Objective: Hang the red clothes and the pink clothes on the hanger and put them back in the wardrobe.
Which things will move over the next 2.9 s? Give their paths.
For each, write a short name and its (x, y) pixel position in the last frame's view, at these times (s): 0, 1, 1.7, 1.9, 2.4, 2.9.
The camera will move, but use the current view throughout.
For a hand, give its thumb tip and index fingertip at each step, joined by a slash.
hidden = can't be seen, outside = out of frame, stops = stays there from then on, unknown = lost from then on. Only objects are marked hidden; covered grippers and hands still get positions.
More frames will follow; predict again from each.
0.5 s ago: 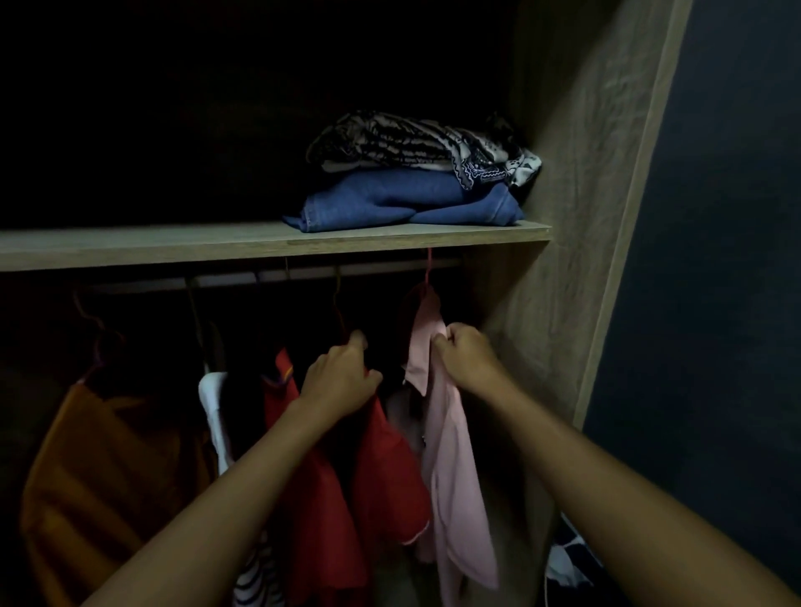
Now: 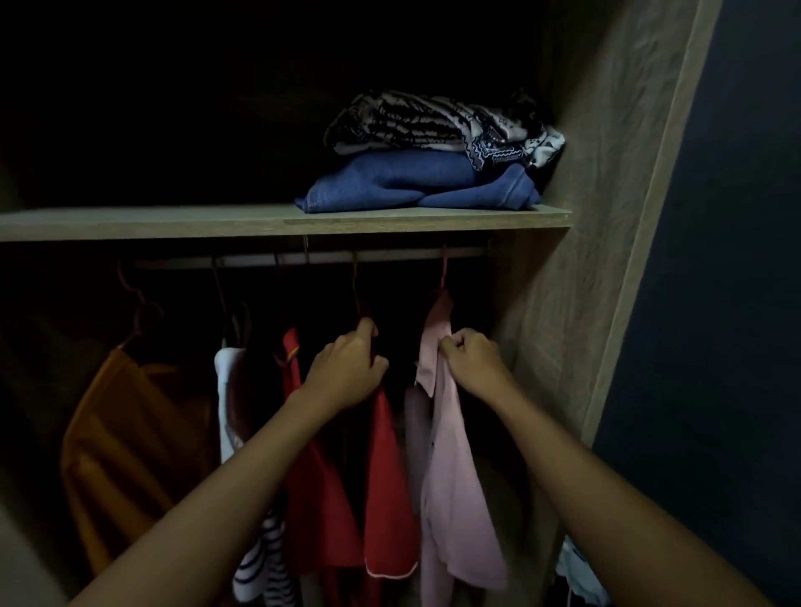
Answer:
wooden sliding wardrobe door: hidden outside outside outside (223, 467) (378, 449)
pink shirt on a hanger: (453, 463) (238, 571) (238, 571) (238, 571) (238, 571) hidden
red white-trimmed polo shirt on a hanger: (388, 476) (314, 459) (314, 459) (314, 459) (314, 459) hidden
left hand: (384, 357)/(373, 333) outside outside (1, 494)/outside (298, 477)/(260, 437) (456, 457)/(439, 419)
right hand: (445, 339)/(453, 356) outside outside outside outside (502, 605)/outside

